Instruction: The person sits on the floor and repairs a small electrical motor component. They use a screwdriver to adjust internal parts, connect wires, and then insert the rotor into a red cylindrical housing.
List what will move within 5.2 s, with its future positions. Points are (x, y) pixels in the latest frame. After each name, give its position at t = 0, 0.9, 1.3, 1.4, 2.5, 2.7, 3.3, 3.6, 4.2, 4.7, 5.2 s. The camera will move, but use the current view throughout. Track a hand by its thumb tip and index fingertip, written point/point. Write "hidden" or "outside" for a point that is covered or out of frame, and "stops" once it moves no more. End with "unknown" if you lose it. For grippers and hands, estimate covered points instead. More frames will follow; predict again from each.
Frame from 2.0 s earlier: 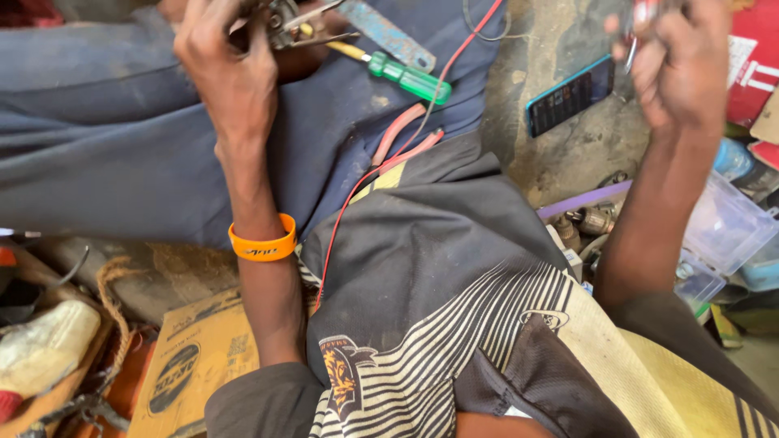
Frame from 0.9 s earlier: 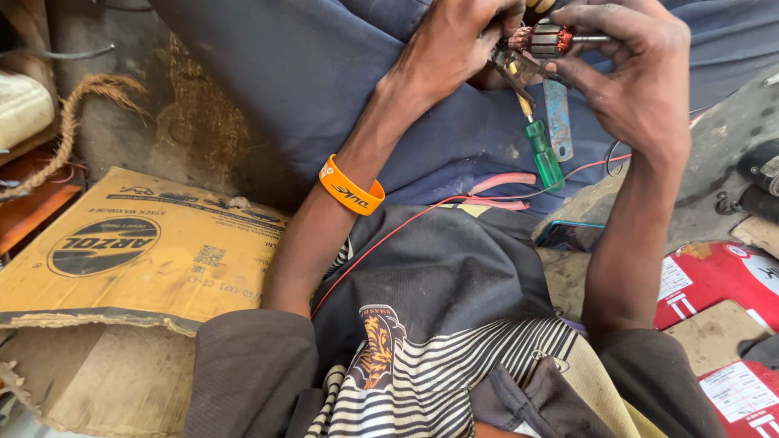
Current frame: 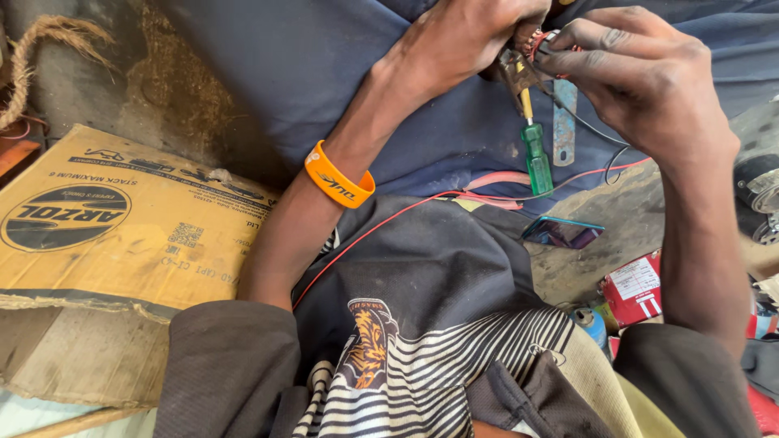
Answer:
copper-wound motor rotor: (548, 46) (535, 34) (530, 43) (528, 48) (525, 52) (530, 56) (557, 35) (568, 12) (575, 18) stops
rusty metal clamp with black lead: (521, 75) (519, 72) (513, 70) (511, 76) (516, 79) (516, 78) (532, 66) (541, 60) (542, 68) stops
left hand: (518, 28)/(529, 16) (537, 11)/(541, 2) (530, 46)/(545, 15) (533, 40)/(542, 20) (547, 34)/(539, 22) (543, 35)/(546, 19) (567, 76)/(579, 16) (579, 23)/(572, 28) (585, 38)/(577, 44) (589, 31)/(572, 46) (588, 30)/(570, 50)
right hand: (580, 77)/(560, 63) (572, 73)/(524, 38) (552, 75)/(537, 25) (546, 78)/(539, 25) (530, 81)/(529, 29) (533, 82)/(538, 28) (555, 66)/(594, 30) (526, 101)/(582, 39) (539, 99)/(567, 61) (542, 94)/(564, 59) (542, 97)/(573, 61)

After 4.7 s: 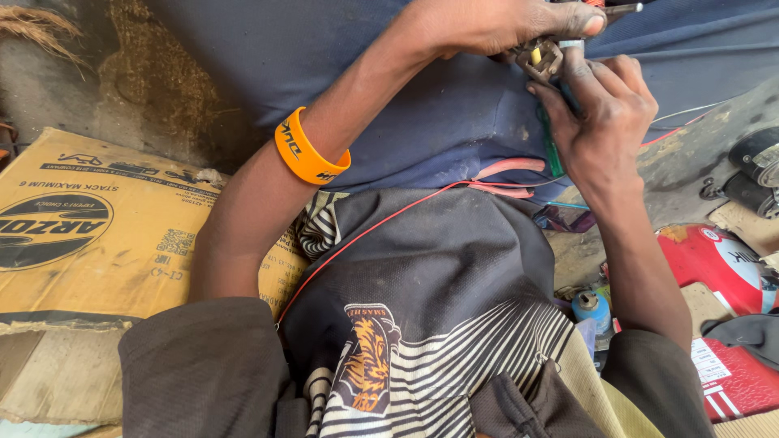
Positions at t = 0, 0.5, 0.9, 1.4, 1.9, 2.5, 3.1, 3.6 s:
copper-wound motor rotor: (582, 6) (582, 2) (573, 33) (603, 31) (644, 21) (583, 27) (552, 27) (560, 27)
dark round motor end cap: hidden hidden (535, 17) outside outside outside outside outside
rusty metal clamp with black lead: (543, 63) (549, 67) (772, 126) outside outside stops
left hand: (595, 21)/(575, 37) (594, 20)/(574, 42) (567, 78)/(578, 34) (589, 81)/outside (602, 46)/outside outside outside outside
right hand: (543, 91)/(568, 53) (543, 95)/(578, 55) (717, 116)/(764, 97) outside (612, 30)/outside (563, 43)/(602, 16) (565, 38)/(564, 33) (572, 43)/(587, 26)

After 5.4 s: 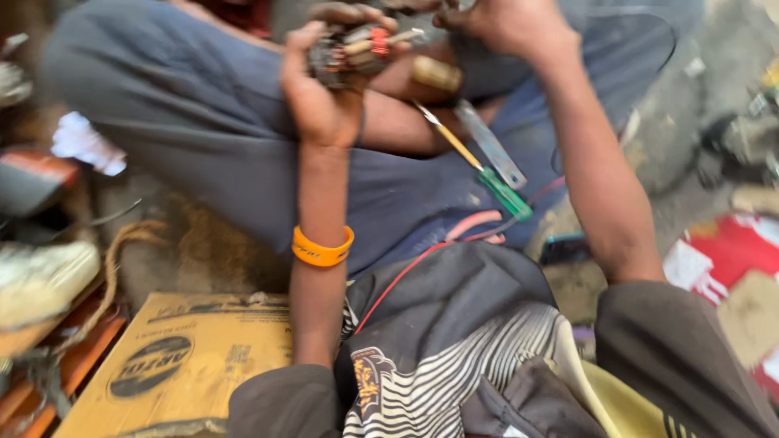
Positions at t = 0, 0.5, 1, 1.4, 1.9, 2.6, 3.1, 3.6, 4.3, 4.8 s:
copper-wound motor rotor: (365, 46) (382, 35) (392, 44) (396, 41) (418, 61) (428, 74) (430, 86) (428, 83) (436, 93) (460, 117)
dark round motor end cap: (326, 60) (342, 47) (357, 54) (357, 53) (381, 63) (393, 69) (399, 76) (393, 78) (404, 82) (460, 83)
rusty metal clamp with black lead: (450, 10) hidden hidden hidden (707, 32) stops
red test wire with clip: (446, 243) (446, 243) (551, 221) (689, 29) (631, 75) stops
left hand: (316, 25)/(355, 17) (324, 11)/(353, 2) (342, 25)/(376, 15) (338, 22)/(377, 18) (371, 20)/(409, 33) (390, 30)/(428, 35) (395, 32)/(434, 33) (393, 38)/(430, 41) (404, 37)/(444, 44) (458, 117)/(478, 44)
right hand: (469, 20)/(457, 7) (585, 185)/(581, 153) (630, 188)/(634, 177) (757, 99)/(763, 104) (476, 118)/(485, 63) (437, 79)/(439, 75) (421, 97)/(430, 74) (438, 63)/(429, 93) (436, 83)/(424, 99) (490, 81)/(444, 95)

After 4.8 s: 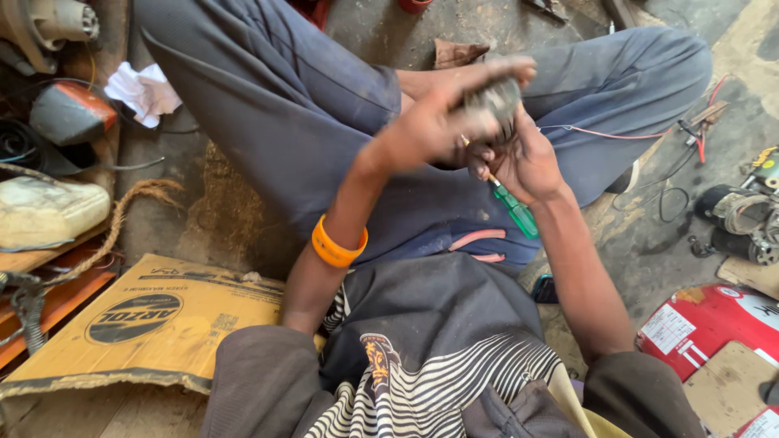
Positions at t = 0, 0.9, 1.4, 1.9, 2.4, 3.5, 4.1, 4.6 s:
copper-wound motor rotor: (489, 128) (497, 155) (497, 125) (497, 124) (499, 133) (446, 106) (435, 138) (484, 158)
dark round motor end cap: (495, 97) (514, 122) (508, 81) (496, 76) (500, 91) (486, 68) (486, 106) (503, 109)
left hand: (492, 121)/(520, 63) (518, 150)/(528, 78) (481, 82)/(492, 61) (473, 83)/(480, 74) (484, 119)/(481, 73) (433, 80)/(486, 70) (442, 91)/(500, 92) (473, 125)/(487, 83)
right hand: (520, 104)/(476, 110) (528, 131)/(489, 127) (522, 118)/(489, 115) (516, 127)/(485, 126) (493, 153)/(490, 120) (509, 157)/(500, 133) (521, 149)/(512, 137) (449, 216)/(537, 82)

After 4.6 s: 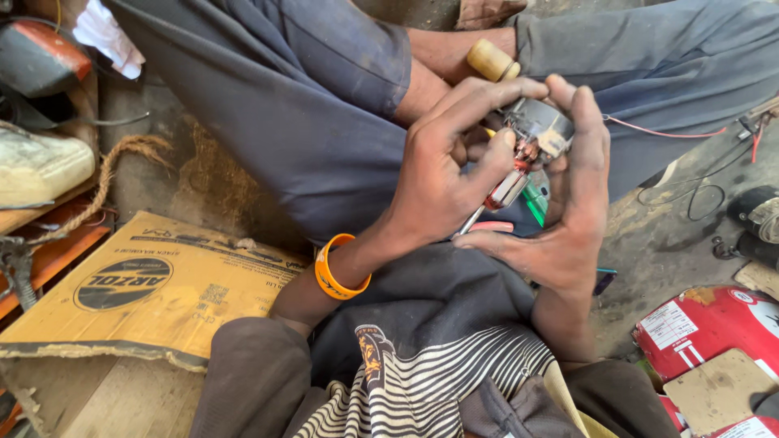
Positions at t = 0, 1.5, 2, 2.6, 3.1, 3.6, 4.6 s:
copper-wound motor rotor: (506, 185) (521, 105) (537, 91) (624, 76) (625, 1) outside outside
dark round motor end cap: (539, 127) (494, 63) (521, 43) (684, 12) outside outside outside
left hand: (498, 140)/(524, 91) (504, 16)/(511, 45) (535, 9)/(525, 38) outside outside outside (549, 21)/outside
right hand: (455, 245)/(589, 97) (536, 132)/(542, 116) (555, 91)/(534, 79) (662, 89)/(637, 50) (650, 4)/outside outside outside

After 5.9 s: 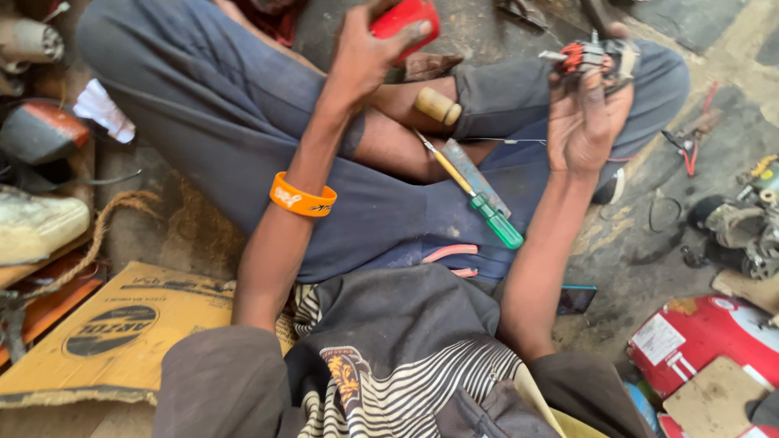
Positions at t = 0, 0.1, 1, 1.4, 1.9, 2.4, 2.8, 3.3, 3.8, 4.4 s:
copper-wound motor rotor: (583, 58) (572, 61) (522, 60) (525, 56) (527, 52) (512, 60) (474, 98) (460, 45) (443, 33) outside
dark round motor end cap: (621, 63) (610, 58) (559, 34) (559, 25) (557, 24) (544, 29) (477, 60) (447, 1) outside outside
red cylindrical housing: (405, 24) (405, 24) (396, 29) (414, 40) (395, 37) (378, 32) (364, 28) (364, 28) (364, 28) hidden
left hand: (428, 34)/outside (419, 35)/outside (412, 24)/(383, 4) (428, 44)/(401, 8) (409, 20)/(381, 21) (412, 27)/(393, 21) (485, 104)/(485, 42) (444, 43)/outside (430, 40)/outside (364, 9)/outside
right hand: (583, 67)/(614, 19) (579, 73)/(610, 18) (541, 51)/(560, 14) (546, 47)/(566, 12) (533, 55)/(566, 8) (521, 61)/(546, 11) (484, 95)/(490, 47) outside outside (682, 224)/(691, 220)

